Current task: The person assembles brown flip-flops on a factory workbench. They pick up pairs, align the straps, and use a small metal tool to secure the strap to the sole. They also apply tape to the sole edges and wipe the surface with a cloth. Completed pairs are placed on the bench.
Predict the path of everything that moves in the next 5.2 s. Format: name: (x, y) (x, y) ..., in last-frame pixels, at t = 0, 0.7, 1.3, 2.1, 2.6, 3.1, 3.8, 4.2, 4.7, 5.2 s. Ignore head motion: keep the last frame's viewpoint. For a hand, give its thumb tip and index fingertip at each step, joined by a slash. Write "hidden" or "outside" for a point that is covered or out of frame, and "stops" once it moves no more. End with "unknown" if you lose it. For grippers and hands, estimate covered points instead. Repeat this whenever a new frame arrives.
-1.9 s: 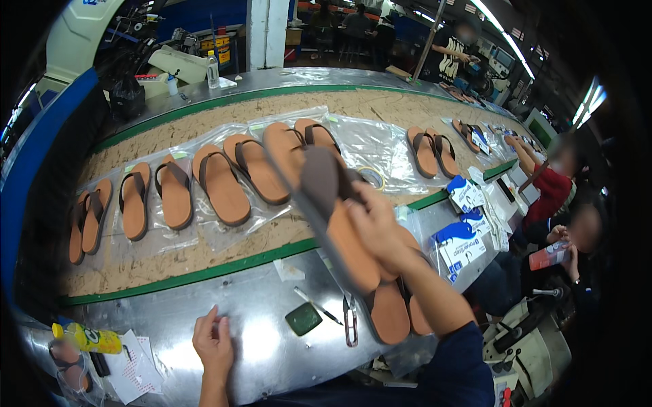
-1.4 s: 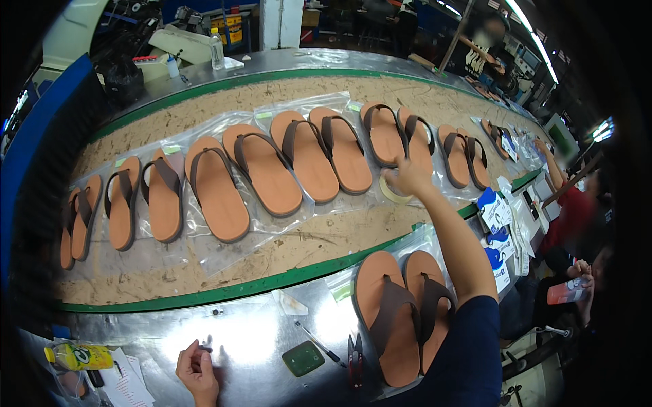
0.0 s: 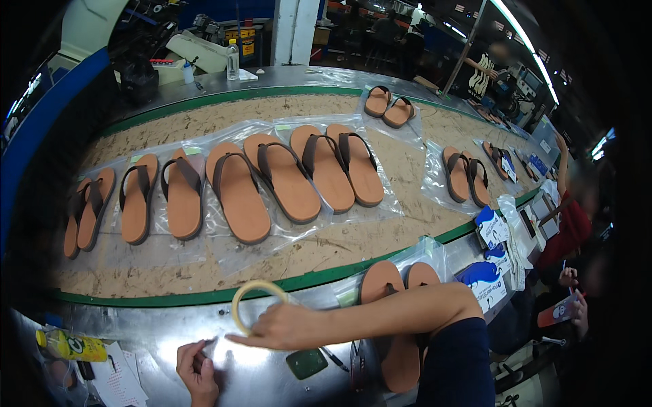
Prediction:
roll of masking tape: (261, 307) (243, 361) (358, 191) (368, 208) (375, 220) stops
brown flip-flop, left foot: (322, 168) (329, 160) (405, 169) (100, 390) outside (162, 386) (154, 384) (165, 376) stops
brown flip-flop, right foot: (357, 165) (362, 151) (428, 175) (259, 319) (244, 356) (232, 356) (237, 348) (224, 357) (225, 351) (226, 352)
left hand: (210, 359)/(204, 344) (229, 349)/(222, 341) (350, 193)/(345, 181) (206, 322)/(160, 255) (149, 363)/(142, 321) (175, 372)/(157, 349) (214, 370)/(161, 343) (168, 373)/(166, 361) (177, 382)/(167, 363) (176, 383)/(162, 366)
right hand: (269, 332)/(232, 328) (352, 151)/(360, 149) (430, 169)/(422, 171) (349, 317)/(379, 261) (305, 331)/(270, 309) (273, 368)/(269, 339) (269, 362)/(272, 334) (239, 378)/(232, 357) (226, 389)/(217, 374) (227, 388)/(216, 375)

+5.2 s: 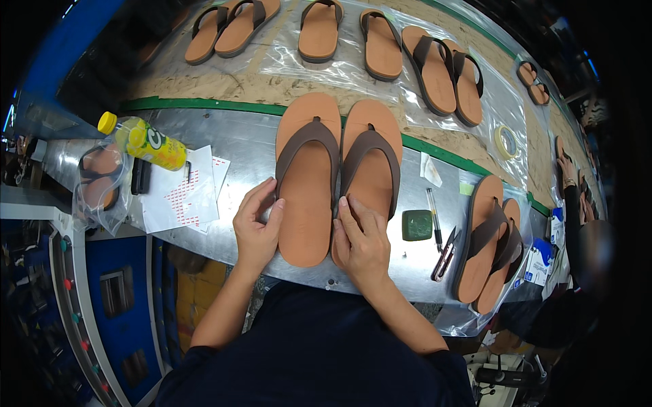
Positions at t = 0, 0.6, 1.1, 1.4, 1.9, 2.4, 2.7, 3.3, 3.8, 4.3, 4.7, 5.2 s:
brown flip-flop, left foot: (307, 181) (327, 187) (327, 187) (327, 187) (327, 187) (327, 187) (327, 187) (327, 187) (327, 187) (327, 187) (327, 187) (298, 180)
brown flip-flop, right foot: (368, 181) (380, 189) (408, 325) (382, 339) (385, 341) (383, 346) (384, 349) (384, 345) (385, 352) (392, 335) (381, 331) (408, 206)
pen: (434, 219) (434, 219) (446, 217) (443, 284) (411, 321) (415, 331) (412, 337) (426, 325) (435, 335) (457, 217) (455, 269) (455, 269)
left hand: (280, 203)/(275, 179) (358, 212)/(359, 202) (421, 313)/(418, 309) (385, 338)/(384, 335) (396, 345)/(380, 342) (397, 351)/(384, 347) (395, 355)/(381, 352) (398, 348)/(383, 346) (391, 355)/(383, 354) (395, 343)/(403, 330) (380, 344)/(388, 326) (279, 192)/(268, 181)
right hand: (340, 223)/(343, 203) (424, 228)/(428, 219) (446, 205)/(446, 203) (436, 280)/(427, 280) (409, 323)/(406, 316) (411, 337)/(420, 322) (405, 342)/(414, 327) (411, 333)/(415, 317) (406, 348)/(415, 329) (448, 222)/(453, 208) (410, 317)/(391, 277) (421, 223)/(404, 216)

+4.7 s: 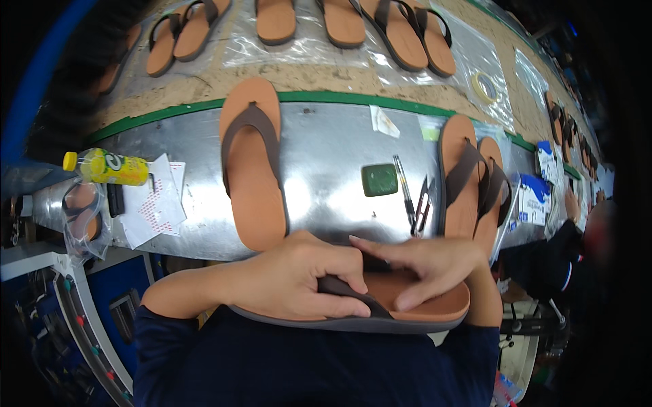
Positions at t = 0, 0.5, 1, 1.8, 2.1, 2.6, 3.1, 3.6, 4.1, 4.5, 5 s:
brown flip-flop, left foot: (253, 165) (255, 163) (305, 149) (281, 110) (274, 112) (300, 124) (263, 127) (215, 111) (293, 102) (267, 124) (258, 129)
brown flip-flop, right foot: (351, 300) (367, 162) (361, 150) (402, 108) (421, 115) (404, 139) (423, 144) (504, 138) (402, 109) (383, 121) (394, 106)
left hand: (349, 315)/(355, 294) (238, 179)/(228, 171) (304, 181)/(319, 166) (241, 178)/(217, 147) (228, 169)/(202, 150) (269, 180)/(275, 157) (191, 186)/(272, 149) (195, 138)/(215, 98) (223, 123)/(291, 95) (219, 130)/(270, 100) (231, 148)/(262, 132)
right hand: (384, 281)/(360, 241) (384, 179)/(367, 176) (357, 186)/(346, 173) (416, 184)/(434, 158) (437, 181)/(457, 166) (391, 195)/(388, 172) (475, 198)/(393, 155) (492, 173)/(481, 122) (431, 124)/(386, 94) (419, 114)/(368, 92) (402, 127)/(362, 114)

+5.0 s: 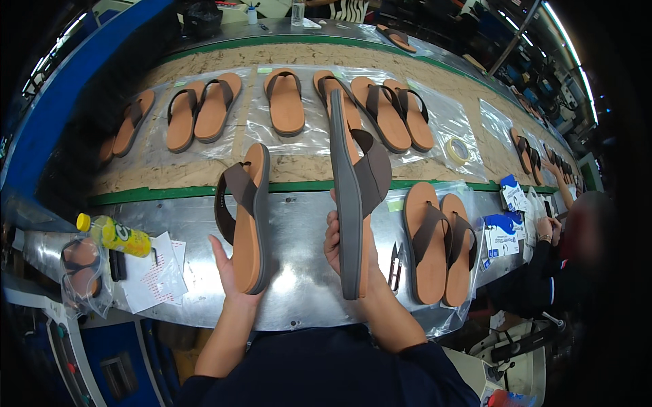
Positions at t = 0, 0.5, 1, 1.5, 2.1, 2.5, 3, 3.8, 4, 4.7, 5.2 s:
roll of masking tape: (457, 151) (457, 151) (457, 151) (460, 150) (343, 201) (274, 257) stops
brown flip-flop, left foot: (248, 217) (280, 199) (294, 193) (251, 211) (261, 210) (241, 141) (211, 152) (188, 133) (185, 136) (192, 131) (205, 134)
brown flip-flop, right foot: (354, 193) (382, 201) (436, 181) (478, 144) stops
small white cloth: hidden hidden (350, 203) (350, 203) (362, 201) (370, 200) (309, 117) (83, 197) (83, 214) (136, 159) (126, 176)
left hand: (226, 233)/(252, 220) (273, 240)/(310, 261) (293, 230)/(320, 254) (275, 246)/(278, 248) (265, 230)/(297, 238) (224, 169)/(246, 164) (198, 188)/(207, 158) (220, 177)/(207, 165) (222, 176)/(191, 166) (228, 176)/(234, 172) (243, 176)/(237, 159)
right hand: (366, 205)/(332, 200) (383, 234)/(356, 240) (464, 186)/(452, 184) (469, 148)/(475, 144) (354, 223)/(352, 208) (371, 201)/(375, 193) (315, 104)/(315, 112) (87, 203)/(90, 193) (87, 231)/(85, 218) (122, 153)/(132, 156) (114, 166)/(125, 170)

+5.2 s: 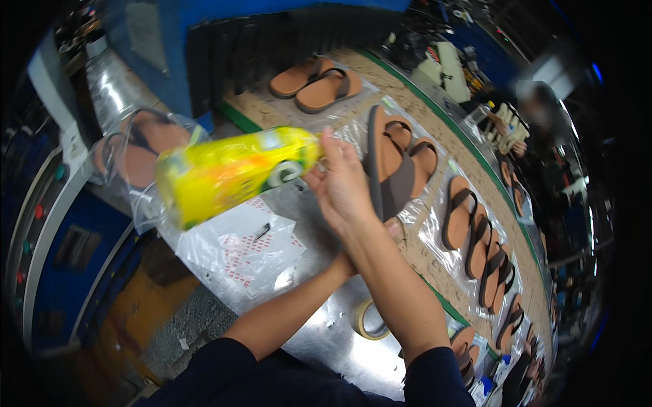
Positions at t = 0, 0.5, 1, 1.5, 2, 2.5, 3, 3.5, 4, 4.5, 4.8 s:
brown flip-flop, left foot: (388, 173) (385, 183) (369, 137) (366, 168) (368, 173) (377, 183) (387, 228) (421, 250) (426, 263) (420, 280) (405, 279)
small white cloth: (328, 148) (236, 145) (394, 173) (390, 237) (387, 247) (434, 275) (432, 331) (406, 310) (411, 329) (441, 300) (434, 318)
yellow plastic bottle: (240, 173) (240, 192) (257, 181) stops
left hand: (393, 237)/(391, 215) (391, 236)/(369, 189) (397, 238)/(366, 189) (371, 249)/(361, 213) (364, 247)/(363, 221) (398, 271)/(365, 218) (394, 238)/(378, 202) (429, 273)/(405, 223) (437, 287)/(417, 240) (424, 279)/(419, 245) (397, 253)/(416, 254)
right hand: (330, 127)/(323, 137) (233, 171)/(251, 154) (370, 177)/(376, 167) (392, 243)/(396, 233) (392, 249)/(395, 241) (436, 272)/(438, 262) (433, 330)/(433, 323) (408, 329)/(422, 323) (412, 335)/(426, 333) (441, 307)/(442, 300) (434, 322)/(438, 312)

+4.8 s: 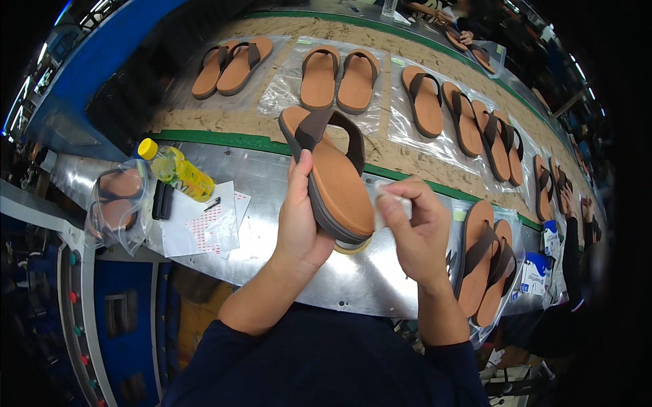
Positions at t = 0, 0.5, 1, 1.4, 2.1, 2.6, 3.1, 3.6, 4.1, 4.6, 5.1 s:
brown flip-flop, left foot: (331, 175) (319, 170) (302, 149) (291, 148) (296, 143) (262, 131) (348, 142) (535, 182) (542, 172) stops
small white cloth: (390, 201) (396, 201) (344, 218) (350, 217) (250, 184) (225, 188) (225, 188) (225, 188) hidden hidden hidden
pair of brown flip-flops: (499, 144) (499, 144) (499, 144) (499, 144) (499, 144) (499, 144) (499, 144) (499, 144) (511, 149) (501, 133) (431, 114)
pair of brown flip-flops: (443, 110) (443, 110) (443, 110) (443, 110) (443, 110) (443, 110) (443, 110) (443, 110) (443, 110) (443, 110) (352, 95)
pair of brown flip-flops: (339, 78) (339, 78) (339, 78) (339, 78) (339, 78) (339, 78) (339, 78) (339, 78) (339, 78) (363, 86) (269, 86)
left hand: (300, 154)/(331, 145) (282, 149)/(328, 142) (250, 141)/(296, 124) (241, 146)/(289, 124) (255, 150)/(285, 121) (271, 156)/(240, 137) (302, 142)/(342, 129) (352, 215)/(351, 191) (331, 206)/(328, 199) (413, 127)/(406, 108) (317, 119)/(309, 103)
right hand: (375, 205)/(376, 191) (384, 208)/(387, 199) (335, 229)/(333, 216) (340, 225)/(337, 210) (254, 185)/(256, 162) (327, 205)/(342, 157) (418, 195)/(398, 173) (547, 215)/(543, 208) (515, 155)/(526, 157) (500, 137)/(503, 142) (424, 112)/(430, 116)

